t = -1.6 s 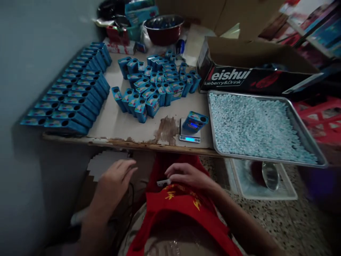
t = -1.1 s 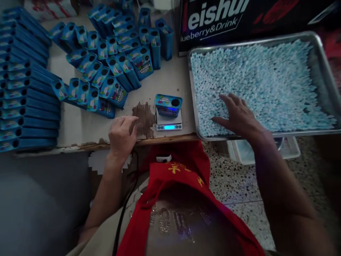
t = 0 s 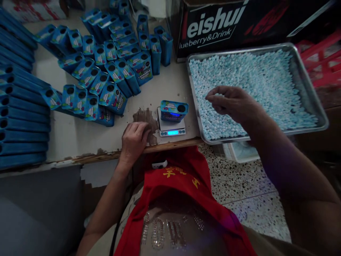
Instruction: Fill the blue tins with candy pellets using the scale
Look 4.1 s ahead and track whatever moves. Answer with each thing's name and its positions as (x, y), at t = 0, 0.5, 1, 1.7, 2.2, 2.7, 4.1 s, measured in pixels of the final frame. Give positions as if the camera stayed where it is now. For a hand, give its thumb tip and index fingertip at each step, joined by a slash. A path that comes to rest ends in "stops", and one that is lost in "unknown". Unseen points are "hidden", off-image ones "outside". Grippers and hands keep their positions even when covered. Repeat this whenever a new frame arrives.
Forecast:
handful of candy pellets: (217, 104) (189, 104) (227, 104) (191, 99) (187, 103) hidden hidden
right hand: (203, 97)/(209, 99) (175, 116)/(178, 108) (220, 97)/(224, 99) (179, 112)/(180, 105) (188, 106)/(179, 110) (211, 115)/(204, 103) (187, 108)/(175, 110)

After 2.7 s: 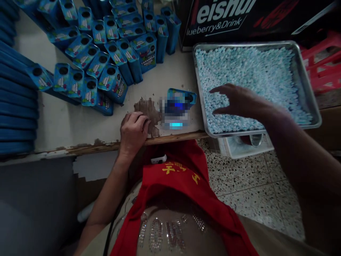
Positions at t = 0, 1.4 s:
right hand: (214, 108)/(208, 96) (194, 98)/(181, 100)

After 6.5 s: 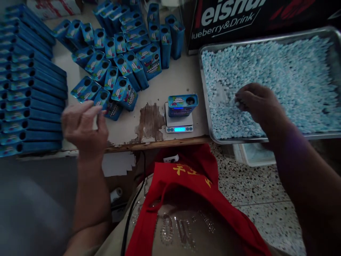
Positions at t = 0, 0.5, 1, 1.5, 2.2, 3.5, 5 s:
blue candy tin: (182, 105) (182, 105) (195, 96) (228, 78) (178, 102) (182, 104) (47, 58)
handful of candy pellets: hidden hidden hidden (219, 93) (222, 96) (224, 98) hidden
left hand: (106, 115)/(102, 108) (158, 117)/(154, 105) (189, 100)/(196, 90) (219, 77)/(226, 72) (177, 112)/(164, 93) (147, 124)/(143, 116) (49, 55)/(41, 51)
right hand: (235, 97)/(236, 97) (222, 105)/(222, 106) (219, 92)/(218, 93) (229, 71)/(220, 84) (216, 89)/(218, 87) (217, 83)/(217, 87) (145, 96)/(138, 95)

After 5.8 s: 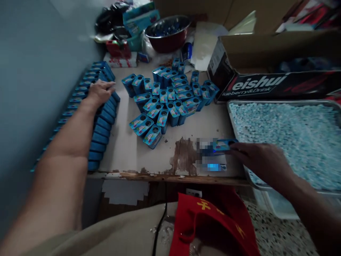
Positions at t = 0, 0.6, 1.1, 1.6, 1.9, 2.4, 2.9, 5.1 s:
blue candy tin: (223, 146) (225, 145) (225, 145) (225, 145) (225, 145) (225, 145) (225, 145) (105, 69)
handful of candy pellets: hidden hidden (253, 148) (267, 146) (264, 143) (240, 142) hidden hidden
right hand: (230, 147)/(227, 151) (261, 164)/(256, 144) (252, 151)/(246, 146) (263, 147)/(261, 146) (254, 144)/(255, 143) (234, 144)/(229, 141) (259, 134)/(256, 137) unknown

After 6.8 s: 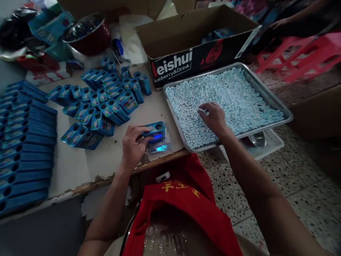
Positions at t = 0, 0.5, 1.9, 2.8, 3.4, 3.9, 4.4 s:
blue candy tin: (154, 132) (159, 131) (159, 130) (189, 108) (188, 104) (172, 118) (155, 132)
left hand: (149, 135)/(148, 132) (135, 144)/(132, 140) (162, 136)/(156, 128) (186, 104)/(190, 106) (186, 107)/(188, 109) unknown
right hand: (202, 110)/(199, 109) (199, 134)/(191, 126) (190, 118)/(187, 115) (196, 106)/(191, 107) (195, 105)/(191, 106) (192, 109)/(191, 105) (184, 117)/(188, 116)

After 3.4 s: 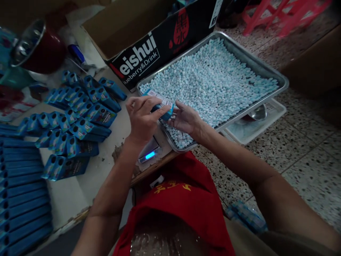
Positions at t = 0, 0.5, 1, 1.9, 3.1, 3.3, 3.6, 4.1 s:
blue candy tin: (162, 107) (148, 128) (135, 147) stops
handful of candy pellets: (174, 116) (174, 115) (172, 125) (149, 143) (167, 120) (182, 119) (165, 132) hidden
right hand: (175, 102)/(170, 105) (172, 109)/(170, 104) (164, 121)/(167, 119) (131, 142)/(139, 139) (153, 119)/(160, 115) (173, 116)/(177, 112) (151, 130)/(156, 126) (142, 132)/(145, 130)

